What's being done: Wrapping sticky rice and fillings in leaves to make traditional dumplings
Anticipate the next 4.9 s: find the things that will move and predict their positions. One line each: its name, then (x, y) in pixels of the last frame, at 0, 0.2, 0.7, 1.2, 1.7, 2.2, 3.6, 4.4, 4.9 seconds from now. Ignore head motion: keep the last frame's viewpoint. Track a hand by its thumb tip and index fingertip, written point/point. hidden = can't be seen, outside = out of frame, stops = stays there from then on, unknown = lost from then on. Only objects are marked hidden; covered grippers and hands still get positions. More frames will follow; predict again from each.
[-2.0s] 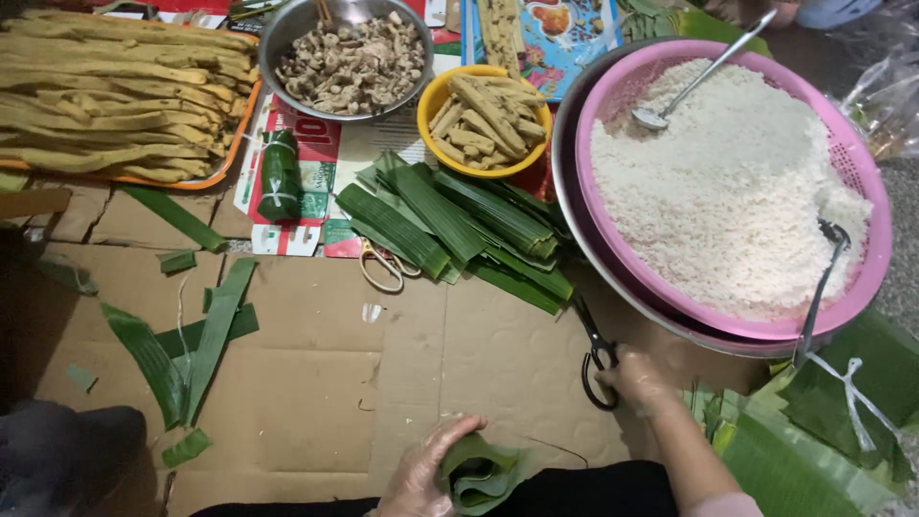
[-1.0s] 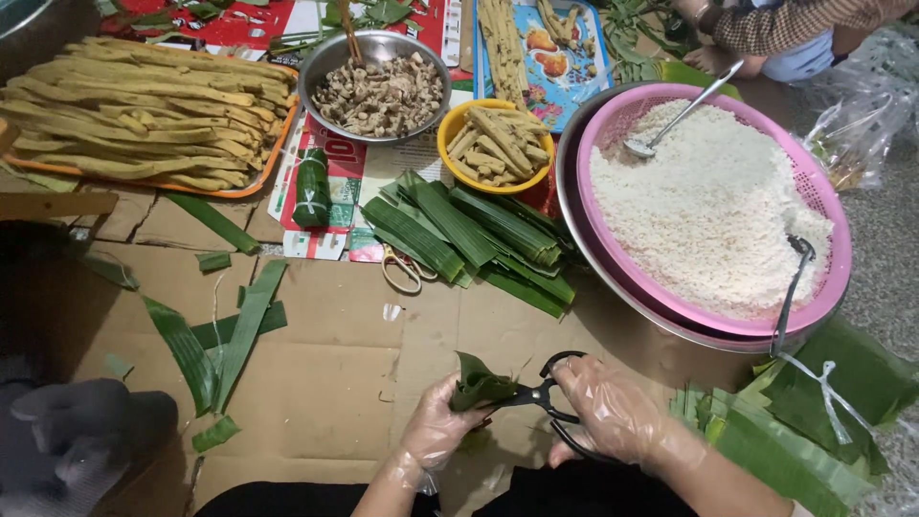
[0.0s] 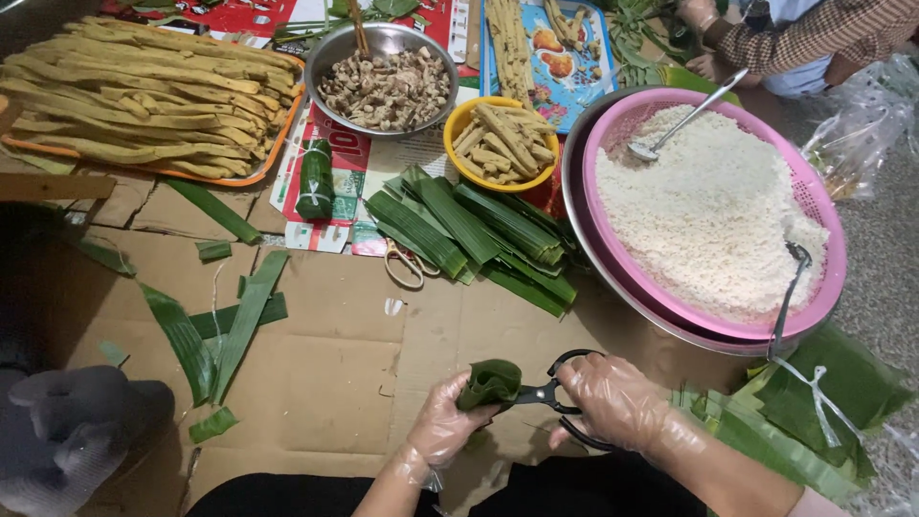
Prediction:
leaf-wrapped rice dumpling: (487, 388) (488, 384) (488, 386) (487, 389) (480, 397) (469, 416) (482, 427) (476, 417) (469, 417)
black scissors: (550, 395) (551, 394) (541, 395) (535, 392) (540, 404) (515, 350) stops
left hand: (496, 412)/(501, 380) (496, 411)/(499, 388) (493, 414)/(499, 390) (491, 418)/(491, 403) (492, 423)/(494, 405) (487, 441)/(480, 390) (480, 439)/(481, 403) (476, 424)/(479, 393) (466, 428)/(454, 396)
right hand: (549, 449)/(573, 381) (549, 433)/(576, 388) (533, 437)/(565, 390) (514, 453)/(541, 386) (523, 431)/(554, 403) (521, 388)/(523, 354) (481, 432)/(479, 409) (484, 420)/(476, 399) (479, 416)/(471, 396)

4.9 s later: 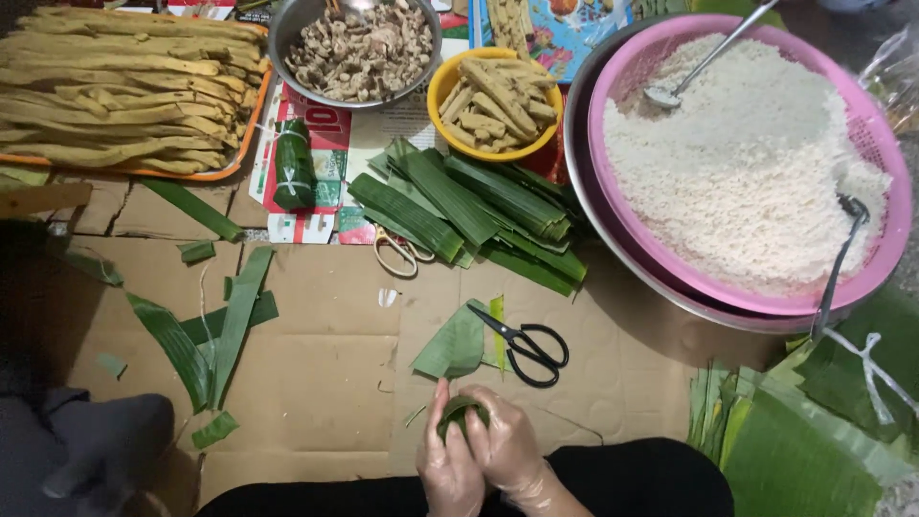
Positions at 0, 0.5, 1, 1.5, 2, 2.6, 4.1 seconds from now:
leaf-wrapped rice dumpling: (461, 416) (461, 398) (461, 382) (473, 380) (466, 399) (469, 406) (471, 409)
left hand: (458, 428)/(445, 394) (452, 411)/(437, 387) (462, 420)/(440, 374) (466, 415)/(452, 372) (464, 406)/(464, 380) (472, 414)/(463, 380) (477, 420)/(469, 385)
right hand: (471, 417)/(462, 395) (469, 400)/(463, 384) (466, 389)/(467, 371) (466, 392)/(462, 385) (477, 403)/(455, 388) (483, 410)/(474, 384) (484, 409)/(472, 396)

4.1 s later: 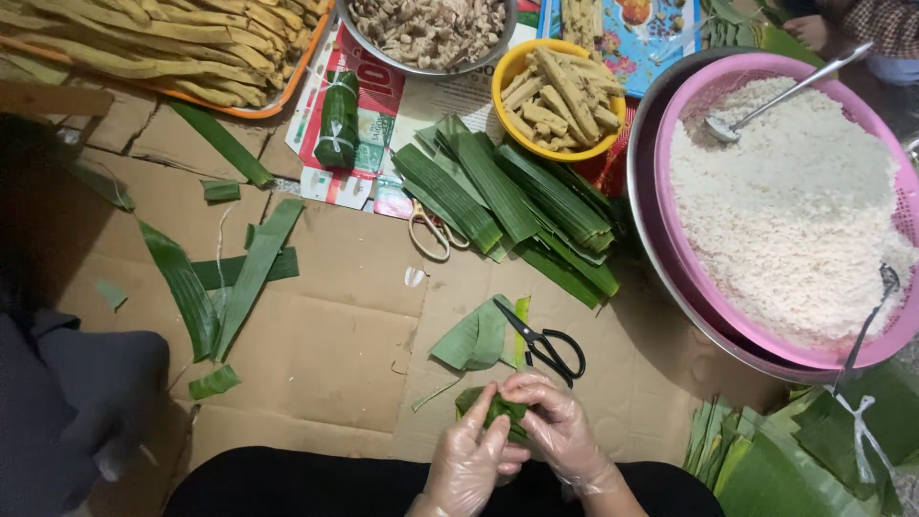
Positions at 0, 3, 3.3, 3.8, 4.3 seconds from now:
leaf-wrapped rice dumpling: (500, 415) (496, 403) (499, 396) (495, 411) (500, 411)
banana leaf strip: hidden (538, 243) (556, 349) (532, 441) (525, 424)
left hand: (504, 427)/(495, 388) (501, 410)/(492, 382) (501, 405)/(490, 372) (505, 419)/(491, 374) (503, 431)/(499, 382)
right hand: (516, 418)/(506, 403) (547, 243)/(553, 251) (557, 372)/(544, 366) (499, 449)/(512, 413) (511, 449)/(502, 405)

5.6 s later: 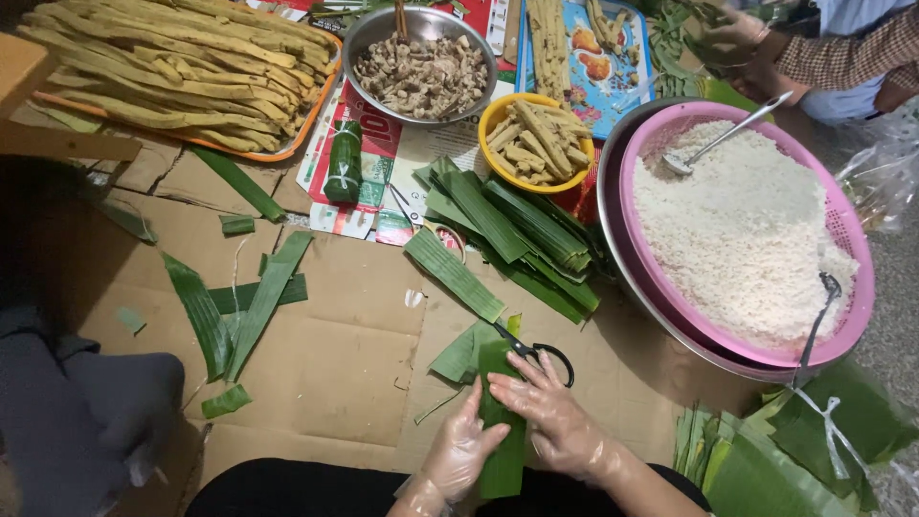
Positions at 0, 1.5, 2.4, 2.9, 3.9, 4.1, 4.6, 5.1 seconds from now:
leaf-wrapped rice dumpling: hidden (494, 394) (486, 388) (492, 397) (485, 390) (484, 379) (487, 377) hidden
banana leaf strip: (501, 416) (494, 393) (486, 386) (492, 396) hidden hidden hidden hidden
banana leaf strip: (454, 274) (454, 274) (454, 274) (454, 274) (454, 274) (454, 274) (489, 244) (491, 402)
left hand: (501, 436)/(479, 383) (489, 422)/(493, 372) (484, 418)/(486, 366) (480, 428)/(480, 379) (508, 408)/(500, 366) (507, 388)/(497, 357) (504, 391)/(493, 357) (498, 387)/(491, 362)
right hand: (541, 431)/(490, 391) (518, 419)/(523, 421) (636, 395)/(635, 394) (479, 434)/(475, 384) (470, 395)/(460, 383) (497, 380)/(477, 364) (501, 286)/(500, 274) (511, 398)/(498, 376)

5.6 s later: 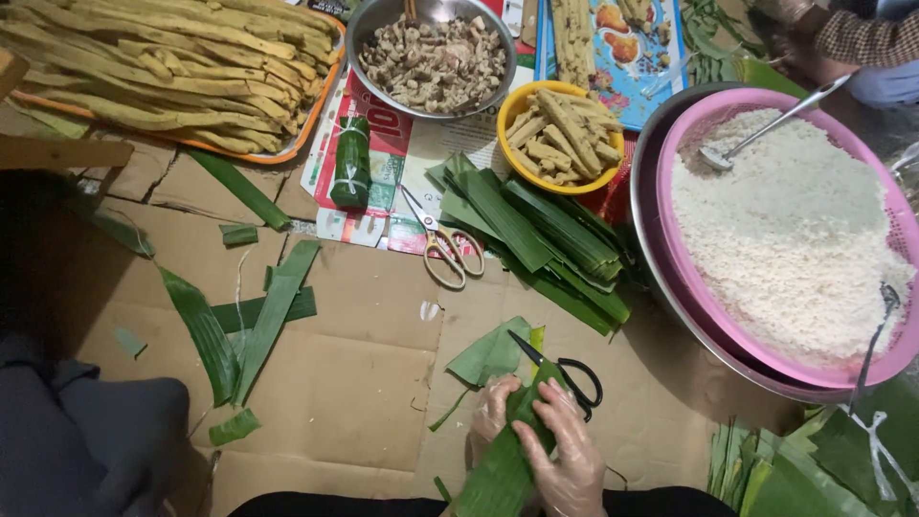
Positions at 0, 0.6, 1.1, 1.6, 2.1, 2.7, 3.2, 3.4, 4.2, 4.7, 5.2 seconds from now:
banana leaf strip: (510, 452) (512, 443) (510, 445) (511, 443) (511, 431) (523, 410) (530, 405) (532, 406) (531, 408) hidden hidden
left hand: (533, 411)/(518, 385) (531, 409)/(518, 387) (530, 409)/(518, 385) (530, 410)/(517, 386) (526, 408)/(508, 385) (515, 463)/(494, 354) (545, 431)/(538, 391) (537, 431)/(537, 391) (545, 436)/(538, 398) (536, 432)/(532, 392) (545, 475)/(490, 355)
right hand: (515, 434)/(533, 407) (524, 427)/(532, 399) (516, 430)/(532, 394) (518, 425)/(530, 390) (498, 432)/(525, 385) (485, 426)/(505, 376) (540, 441)/(546, 387) (561, 418)/(555, 421) (560, 407)/(563, 416) (540, 505)/(554, 494) (487, 429)/(505, 382)

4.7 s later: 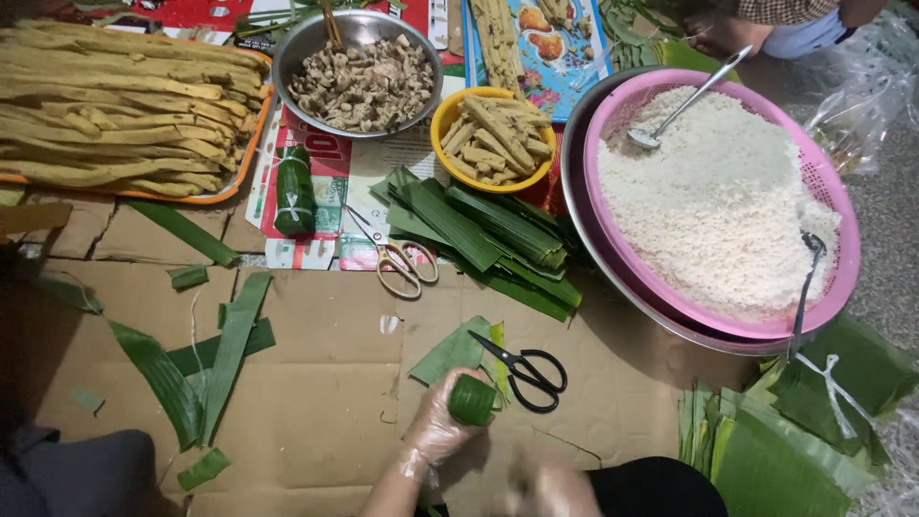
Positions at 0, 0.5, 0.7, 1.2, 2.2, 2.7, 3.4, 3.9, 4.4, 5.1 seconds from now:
leaf-wrapped rice dumpling: (471, 401) (478, 402) (483, 406) (480, 407) (462, 388) (503, 404) (495, 379) (501, 380) (506, 380) (471, 336)
white plastic string: hidden hidden hidden hidden (555, 512) (465, 410) (483, 425) (486, 455) (494, 412) (479, 384)
left hand: (490, 425)/(482, 387) (502, 465)/(440, 357) (528, 415)/(466, 363) (495, 403)/(472, 376) (491, 389)/(455, 365) (508, 403)/(493, 369) (506, 394)/(482, 354) (496, 377)/(491, 352) (514, 387)/(490, 362) (449, 335)/(463, 329)
right hand: (508, 496)/(521, 483) (445, 430)/(457, 381) (457, 413)/(466, 359) (475, 402)/(468, 386) outside (488, 384)/(483, 397) (533, 387)/(525, 378) (492, 408)/(480, 417) (491, 351)/(501, 350) (496, 380)/(491, 367)

